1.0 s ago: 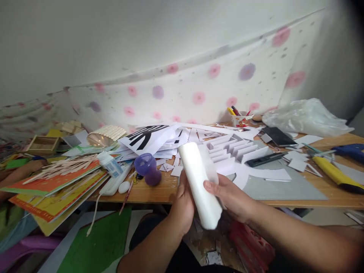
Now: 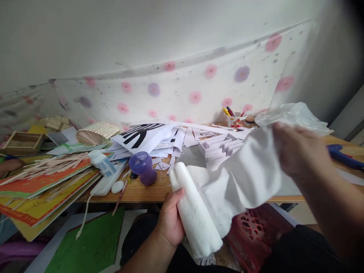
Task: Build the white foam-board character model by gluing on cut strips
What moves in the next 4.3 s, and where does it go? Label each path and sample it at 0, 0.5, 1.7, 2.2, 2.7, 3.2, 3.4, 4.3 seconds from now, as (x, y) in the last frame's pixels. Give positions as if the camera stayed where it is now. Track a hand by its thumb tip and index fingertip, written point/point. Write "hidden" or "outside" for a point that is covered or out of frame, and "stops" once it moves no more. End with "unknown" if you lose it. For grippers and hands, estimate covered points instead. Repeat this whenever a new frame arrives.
white paper towel roll: (195, 211) (186, 213) hidden hidden hidden hidden hidden hidden
white paper towel sheet: (208, 172) (202, 177) (188, 191) (185, 190) (186, 189) (188, 185) (189, 186) (184, 196)
left hand: (183, 188)/(190, 187) (164, 185)/(186, 177) unknown

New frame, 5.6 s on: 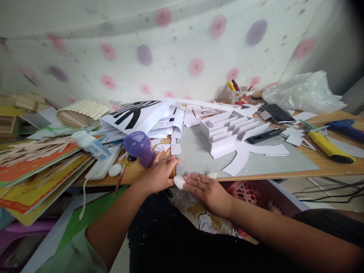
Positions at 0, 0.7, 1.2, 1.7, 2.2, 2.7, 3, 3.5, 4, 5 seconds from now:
white paper towel sheet: (187, 180) (217, 182) (202, 172) (190, 173) (188, 179) (192, 177) (173, 173) (168, 168) (162, 182) hidden
left hand: (179, 180)/(182, 163) (177, 161)/(178, 164) (177, 154)/(177, 157) (176, 163)/(178, 166) (181, 182)/(182, 175) (185, 183)/(193, 177) (169, 181)/(174, 176) (164, 168)/(167, 164) (164, 182)/(166, 183) unknown
right hand: (195, 192)/(184, 187) (214, 192)/(201, 181) (183, 193)/(181, 173) (185, 189)/(176, 178) (209, 183)/(199, 175) (207, 181)/(199, 174) (209, 183)/(201, 176) (220, 186)/(209, 180) (213, 181)/(202, 176) (162, 152)/(161, 145)

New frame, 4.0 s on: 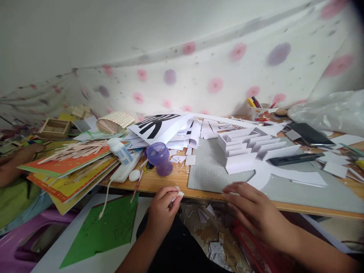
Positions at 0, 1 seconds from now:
right hand: (231, 202)/(220, 194) (179, 164)/(178, 156)

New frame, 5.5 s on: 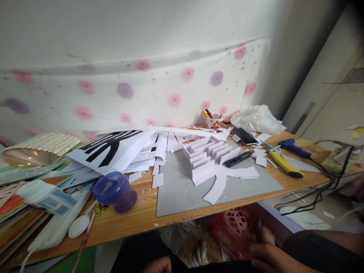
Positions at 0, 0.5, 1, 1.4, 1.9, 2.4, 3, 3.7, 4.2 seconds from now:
black utility knife: (238, 159) (238, 159) (236, 159) (239, 163) (247, 162) (255, 161) (264, 164) stops

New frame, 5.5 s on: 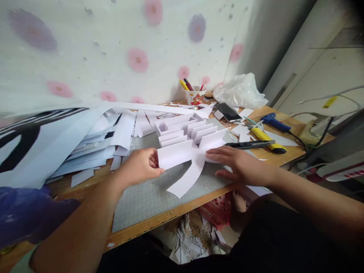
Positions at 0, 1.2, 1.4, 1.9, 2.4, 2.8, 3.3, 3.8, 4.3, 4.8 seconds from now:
white foam-board character model: (191, 142) (187, 135) (188, 132) (186, 131) (186, 133) (185, 135) (185, 137) (183, 131) (180, 121) (193, 134)
left hand: (165, 170)/(161, 164) (152, 145)/(148, 140) (152, 144)/(147, 139) (151, 143)/(146, 140) (150, 145)/(146, 141) (151, 145)/(147, 142) (154, 146)/(147, 143) (147, 140)/(150, 140) (179, 159)/(184, 149) (162, 154)/(166, 152)
right hand: (218, 174)/(205, 157) (220, 177)/(217, 155) (222, 179)/(220, 158) (222, 179)/(213, 161) (199, 222)/(183, 179) (174, 212)/(164, 172) (203, 244)/(184, 205) (194, 142)/(193, 154) (187, 128)/(182, 140) (192, 157)/(191, 169)

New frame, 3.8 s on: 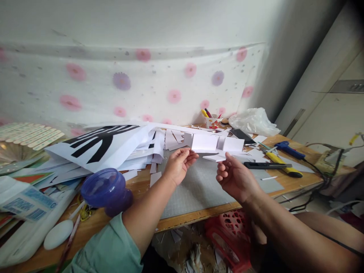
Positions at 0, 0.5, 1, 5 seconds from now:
white foam-board character model: (216, 146) (214, 140) (218, 149) (212, 156)
left hand: (190, 150)/(190, 150) (210, 167)/(214, 159) (198, 161)/(197, 161) (182, 160)/(180, 166)
right hand: (224, 154)/(224, 162) (219, 143)/(218, 150) (220, 166)/(221, 174) unknown

